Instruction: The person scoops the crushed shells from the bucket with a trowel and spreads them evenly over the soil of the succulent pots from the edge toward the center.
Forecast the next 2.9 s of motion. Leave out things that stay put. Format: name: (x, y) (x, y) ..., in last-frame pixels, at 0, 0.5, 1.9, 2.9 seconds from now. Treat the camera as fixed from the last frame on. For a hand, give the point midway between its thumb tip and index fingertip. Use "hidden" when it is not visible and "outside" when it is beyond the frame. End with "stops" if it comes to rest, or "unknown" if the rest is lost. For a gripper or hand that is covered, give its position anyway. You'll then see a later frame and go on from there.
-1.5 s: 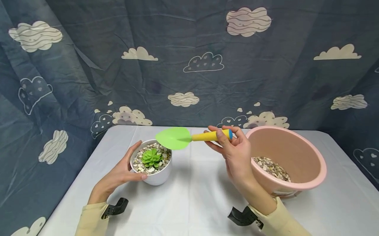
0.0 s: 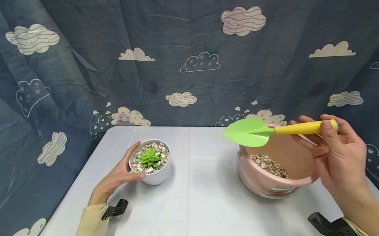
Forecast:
green trowel with yellow handle: (275, 130) (297, 127) (276, 158) (266, 157)
right hand: (324, 120) (341, 107) (285, 132) (274, 130)

